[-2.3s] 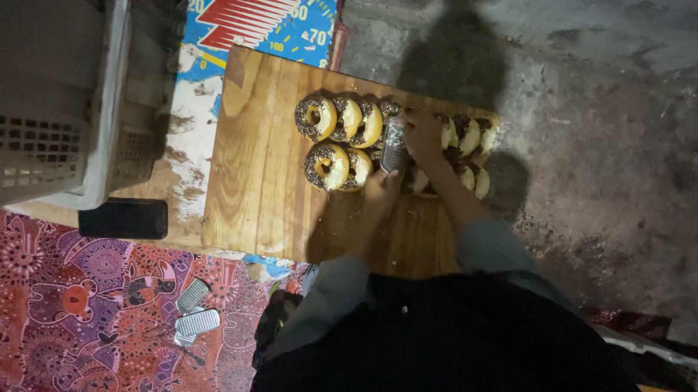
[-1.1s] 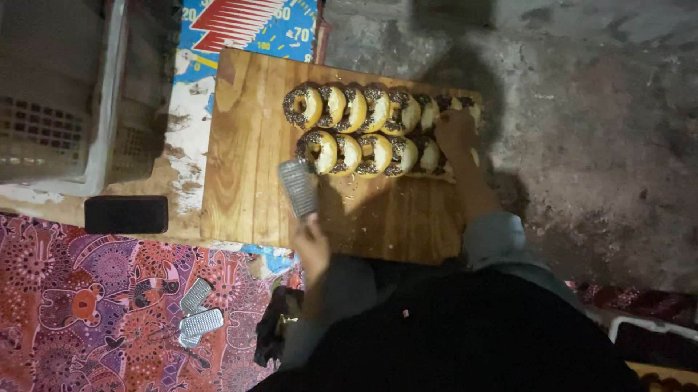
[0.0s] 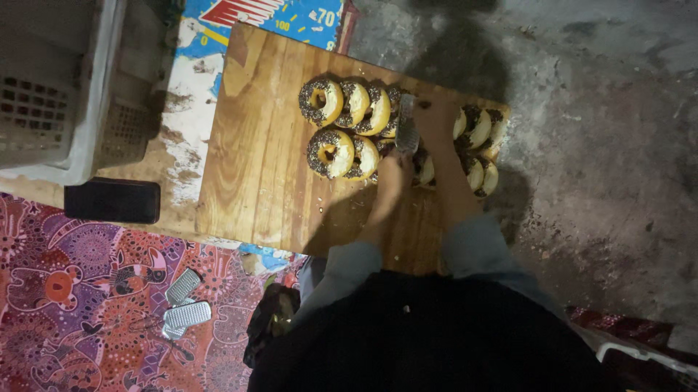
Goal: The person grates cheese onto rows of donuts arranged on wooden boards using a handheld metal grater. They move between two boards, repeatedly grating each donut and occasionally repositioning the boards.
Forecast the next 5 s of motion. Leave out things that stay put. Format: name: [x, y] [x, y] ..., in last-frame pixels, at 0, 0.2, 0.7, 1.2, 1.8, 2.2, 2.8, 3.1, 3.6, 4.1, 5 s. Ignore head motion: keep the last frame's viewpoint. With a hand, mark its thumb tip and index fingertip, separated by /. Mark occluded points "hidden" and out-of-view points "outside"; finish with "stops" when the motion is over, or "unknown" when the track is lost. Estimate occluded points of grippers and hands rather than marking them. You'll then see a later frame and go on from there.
handheld metal grater: [406, 124] [402, 117] [405, 121] [415, 118] [393, 115] [378, 117] [378, 122] [378, 128] [377, 128] [378, 149] [196, 357]
black plastic bag: [272, 321] [272, 321] [272, 321] [272, 321] [272, 321] [272, 321] [272, 321] [272, 321] [272, 321] [272, 321] [251, 348]
left hand: [406, 152]/[406, 152] [405, 151]/[407, 149] [411, 154]/[412, 159] [422, 155]/[417, 157] [407, 146]/[400, 158] [384, 149]/[391, 149] [385, 155]/[392, 159] [386, 157]/[391, 163] [385, 157]/[390, 154] [380, 183]/[383, 182] [234, 331]/[234, 334]
right hand: [415, 108]/[414, 104] [410, 111]/[414, 109] [416, 103]/[414, 101] [424, 107]/[423, 102] [407, 108]/[405, 101] [387, 112]/[385, 107] [384, 112]/[379, 111] [385, 114]/[380, 113] [383, 111]/[381, 113] [396, 104]/[395, 100] [397, 281]/[397, 274]

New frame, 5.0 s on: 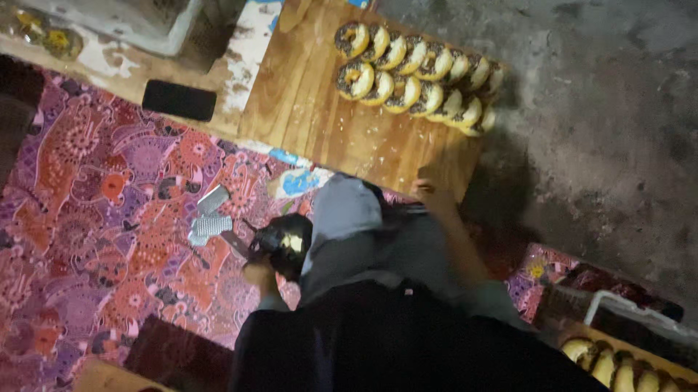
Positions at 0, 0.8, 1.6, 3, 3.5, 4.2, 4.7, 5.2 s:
handheld metal grater: [237, 244] [308, 154] [307, 137] [263, 198] [341, 164] [430, 49] [424, 55] [427, 117]
black plastic bag: [284, 244] [343, 207] [347, 174] [298, 198] [311, 191] stops
piece of cheese: hidden hidden [361, 175] [402, 165] [426, 152] [437, 34] [428, 48] hidden
left hand: [270, 227]/[269, 233] [338, 207]/[320, 219] [338, 170]/[327, 184] [295, 216]/[285, 220] [347, 184]/[351, 199] [427, 72]/[428, 81] [427, 76]/[427, 77] [423, 136]/[421, 142]
right hand: [418, 188]/[418, 184] [357, 214]/[352, 210] [364, 181]/[368, 180] [418, 157]/[406, 149] [429, 160]/[423, 143] [436, 36]/[438, 25] [429, 47]/[425, 39] [441, 35]/[442, 25]

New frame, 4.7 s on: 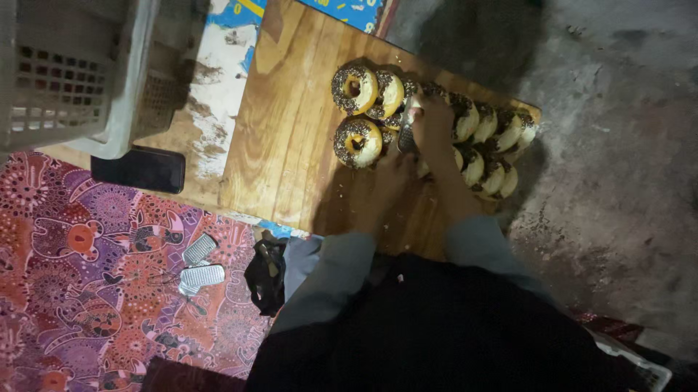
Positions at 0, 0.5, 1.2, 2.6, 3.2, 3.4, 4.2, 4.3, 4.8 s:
handheld metal grater: [409, 125] [407, 195] [342, 204] [391, 121] [392, 182] [404, 144] [377, 134] [373, 117] [387, 172]
piece of cheese: [416, 111] hidden hidden [399, 110] hidden hidden [397, 100] [379, 105] [380, 97]
left hand: [409, 155]/[410, 152] [399, 222]/[397, 222] [343, 234]/[346, 237] [398, 152]/[400, 163] [391, 215]/[392, 228] [397, 181]/[401, 190] [380, 167]/[386, 170] [380, 149]/[385, 154] [392, 204]/[385, 207]
right hand: [417, 110]/[413, 100] [431, 111]/[434, 95] [434, 125]/[433, 107] [400, 109]/[396, 98] [431, 103]/[431, 95] [429, 106]/[431, 95] [398, 102]/[392, 98] [383, 103]/[376, 96] [382, 99]/[381, 90]

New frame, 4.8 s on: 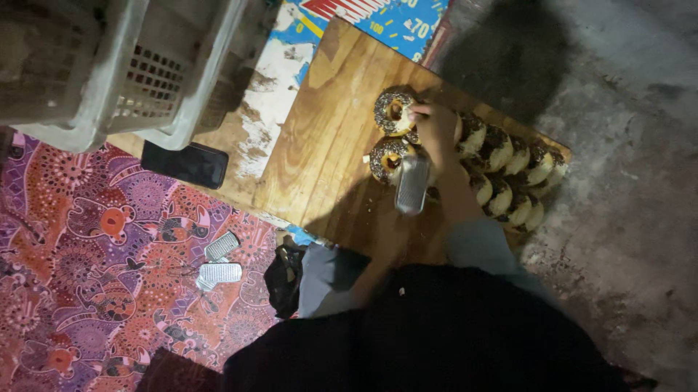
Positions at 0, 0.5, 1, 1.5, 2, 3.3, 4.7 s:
handheld metal grater: [412, 184] [406, 125] [395, 175] [407, 131] [406, 158] [393, 296] outside
piece of cheese: [413, 113] [415, 120] [418, 124] [412, 117] [417, 147] [459, 312] outside
left hand: [414, 215]/[407, 218] [406, 155]/[407, 165] [397, 201]/[395, 201] [411, 159]/[413, 167] [409, 187]/[409, 195] [374, 315]/[373, 326] outside
right hand: [415, 116]/[415, 107] [416, 117]/[414, 113] [419, 121]/[418, 115] [422, 119]/[417, 116] [420, 144]/[419, 143] [465, 319]/[462, 303] outside

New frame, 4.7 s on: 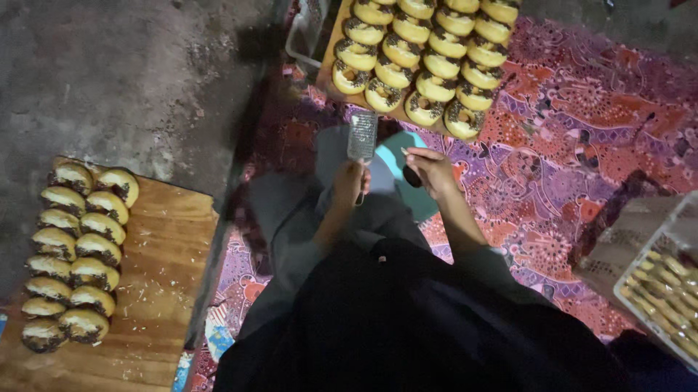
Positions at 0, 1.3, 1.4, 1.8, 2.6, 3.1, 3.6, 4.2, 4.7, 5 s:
handheld metal grater: [362, 136] [342, 89] stops
left hand: [360, 161]/[367, 169] [353, 113]/[358, 117] [357, 116]/[362, 124] [357, 118]/[360, 122] [357, 121]/[359, 120] [356, 120]/[358, 121] [354, 117]/[358, 124] [353, 117]/[358, 124] [349, 114]/[353, 119] [351, 115]/[353, 120]
right hand: [411, 157]/[408, 150] [347, 89]/[343, 82] [347, 88]/[345, 83] [346, 84]/[349, 81] [349, 90]/[350, 92] [344, 84]/[342, 83] [350, 89]/[349, 84] [349, 81]/[344, 73] [351, 91]/[346, 84] [353, 86]/[348, 81]

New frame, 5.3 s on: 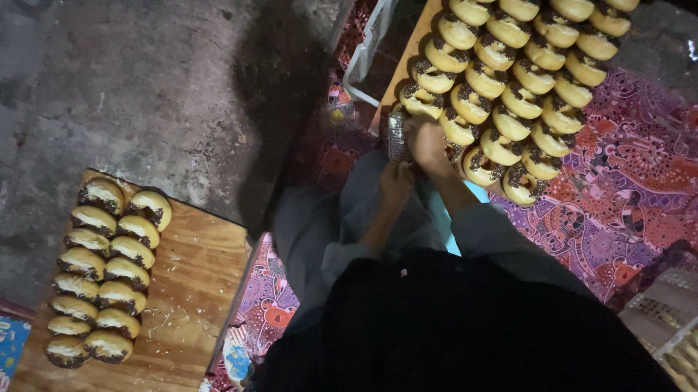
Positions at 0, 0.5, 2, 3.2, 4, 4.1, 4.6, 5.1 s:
handheld metal grater: [398, 137] [399, 138] [298, 196] [237, 203] [294, 193] [300, 189] [366, 140] [434, 60]
wooden board with four rows of donuts: [509, 83] [509, 83] [509, 83] [509, 83] [536, 73] [549, 77] [543, 116] [553, 107]
left hand: [405, 162]/[409, 166] [406, 164]/[411, 168] [317, 229]/[313, 227] [266, 224]/[266, 226] [329, 218]/[326, 219] [325, 215]/[326, 220] [391, 163]/[390, 166] [457, 73]/[470, 78]
right hand: [414, 131]/[407, 128] [413, 135]/[412, 130] [420, 109]/[418, 103] [358, 207]/[357, 202] [419, 148]/[425, 139] [431, 149]/[441, 142] [467, 223]/[466, 213] [491, 227]/[503, 216]

